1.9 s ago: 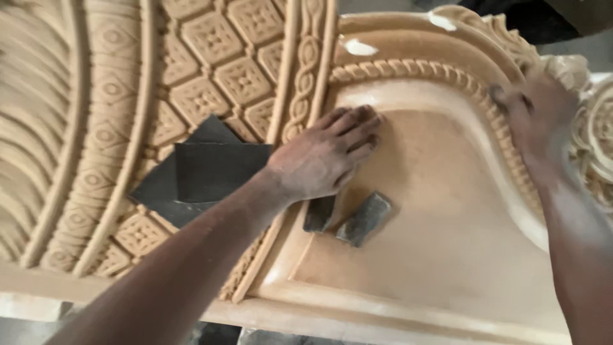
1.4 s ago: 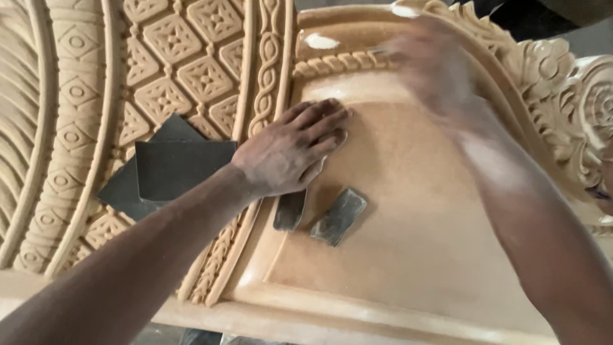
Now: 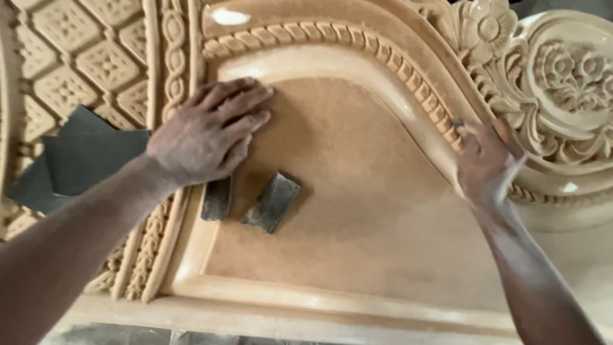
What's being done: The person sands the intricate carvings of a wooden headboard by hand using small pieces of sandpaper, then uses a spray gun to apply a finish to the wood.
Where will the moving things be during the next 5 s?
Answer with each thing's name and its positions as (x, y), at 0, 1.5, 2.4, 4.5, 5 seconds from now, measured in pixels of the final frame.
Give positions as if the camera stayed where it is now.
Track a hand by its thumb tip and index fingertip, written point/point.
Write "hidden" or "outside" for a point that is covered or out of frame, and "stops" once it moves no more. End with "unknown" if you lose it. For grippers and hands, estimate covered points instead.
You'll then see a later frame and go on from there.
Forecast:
small folded piece of dark sandpaper: (458, 125) (507, 178) outside outside outside
left hand: (253, 138)/(265, 111) (427, 121)/(417, 114) (597, 217)/(605, 202) unknown
right hand: (472, 131)/(464, 125) (534, 177)/(530, 176) outside outside outside

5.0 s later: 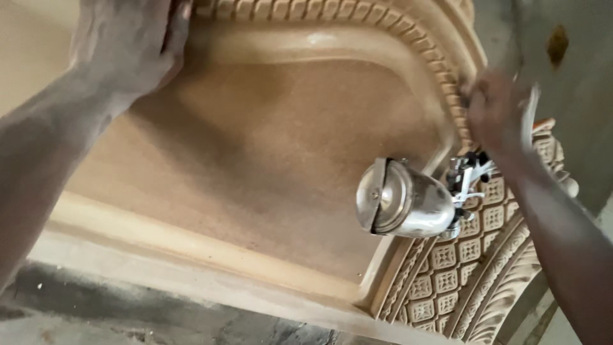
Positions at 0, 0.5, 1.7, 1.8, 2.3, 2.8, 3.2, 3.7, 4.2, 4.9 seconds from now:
small folded piece of dark sandpaper: (465, 94) (440, 116) (455, 194) (453, 194) (448, 184) (416, 177) (395, 172) (389, 181) (416, 171) hidden
left hand: (181, 10)/outside (321, 125)/(345, 95) (449, 203)/(464, 178) (448, 204)/(449, 187) (445, 183)/(448, 175) (386, 169)/(401, 168) (385, 178)/(397, 172) (385, 177)/(390, 178) (410, 172)/(420, 176) (412, 166)/(421, 183)
right hand: (479, 77)/(475, 96) (467, 114)/(459, 116) (493, 159)/(506, 147) (493, 157)/(507, 147) (481, 151)/(494, 144) (489, 169)/(513, 156) (497, 167)/(509, 156) (486, 172)/(501, 162) (453, 165)/(459, 155) (478, 167)/(480, 156)

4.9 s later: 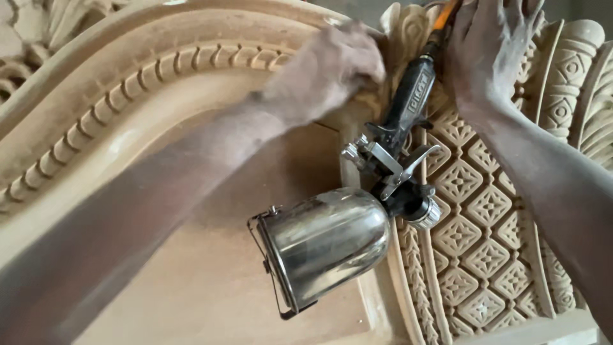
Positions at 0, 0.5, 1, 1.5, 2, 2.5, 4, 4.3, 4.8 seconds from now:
small folded piece of dark sandpaper: hidden hidden hidden hidden hidden hidden (388, 104) (378, 95) (361, 80)
left hand: (362, 70)/(384, 82) (394, 72)/(395, 73) (410, 59)/(417, 68) (409, 19)/(417, 38) (415, 60)/(428, 71) (416, 39)/(416, 45) (385, 104)/(397, 107) (394, 56)/(399, 70) (362, 76)/(362, 71)
right hand: (481, 5)/outside outside outside outside outside outside outside outside outside

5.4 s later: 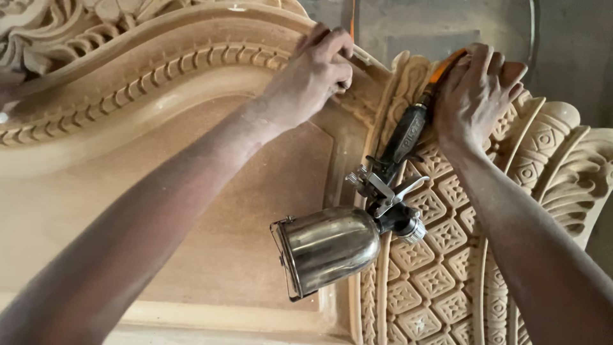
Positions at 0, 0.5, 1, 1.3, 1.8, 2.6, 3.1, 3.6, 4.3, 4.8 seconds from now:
small folded piece of dark sandpaper: (340, 86) (321, 75) (302, 63) (291, 57) (301, 55) (318, 52) (279, 41) (327, 75) (329, 58) (222, 57)
left hand: (346, 76)/(345, 83) (385, 110)/(382, 113) (377, 105)/(381, 109) (294, 72)/(295, 74) (334, 100)/(336, 94) (327, 87)/(335, 74) (295, 91)/(313, 80) (326, 77)/(343, 72) (344, 141)/(351, 84) (264, 114)/(256, 62)
right hand: (470, 67)/(473, 57) (475, 71)/(471, 67) (485, 70)/(480, 68) (490, 71)/(485, 65) (483, 72)/(481, 68) (507, 63)/(508, 57) (512, 70)/(509, 66) (512, 70)/(510, 67) (510, 56)/(517, 38) (508, 40)/(514, 48)

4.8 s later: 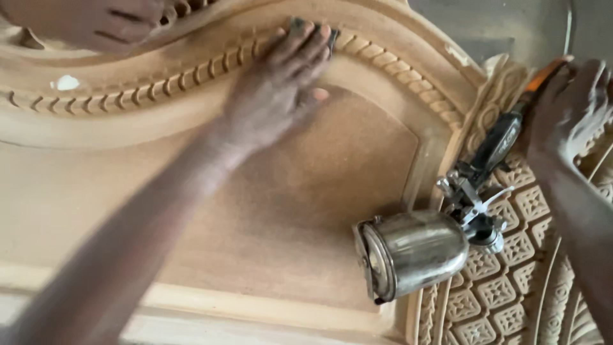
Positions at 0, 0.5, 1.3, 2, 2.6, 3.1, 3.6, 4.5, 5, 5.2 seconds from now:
small folded piece of dark sandpaper: (312, 33) (283, 31) (237, 29) hidden hidden hidden hidden hidden hidden (137, 27)
left hand: (338, 99)/(342, 45) (257, 76)/(243, 25) (267, 56)/(279, 26) (56, 78)/(66, 56) (96, 47)/(105, 15) (293, 17)/outside (212, 31)/(220, 14) (270, 19)/outside (49, 49)/(58, 39) (176, 49)/(181, 38)
right hand: (571, 76)/(573, 85) (559, 41)/(563, 44) outside outside outside outside outside outside unknown

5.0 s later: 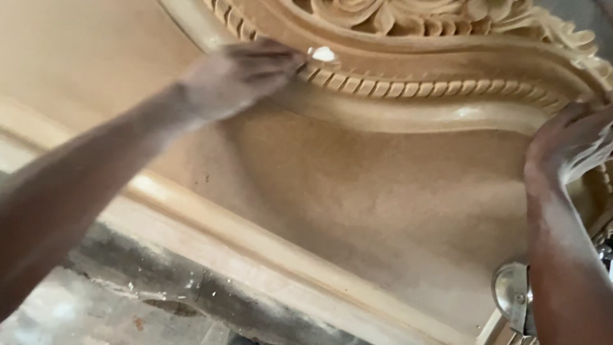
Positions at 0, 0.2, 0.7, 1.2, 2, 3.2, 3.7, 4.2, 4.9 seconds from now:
small folded piece of dark sandpaper: hidden (342, 81) (307, 75) (258, 66) outside hidden hidden hidden hidden
left hand: (280, 81)/(290, 77) (363, 106)/(371, 99) (209, 14)/(234, 14) (209, 82)/(222, 54) outside outside outside outside outside

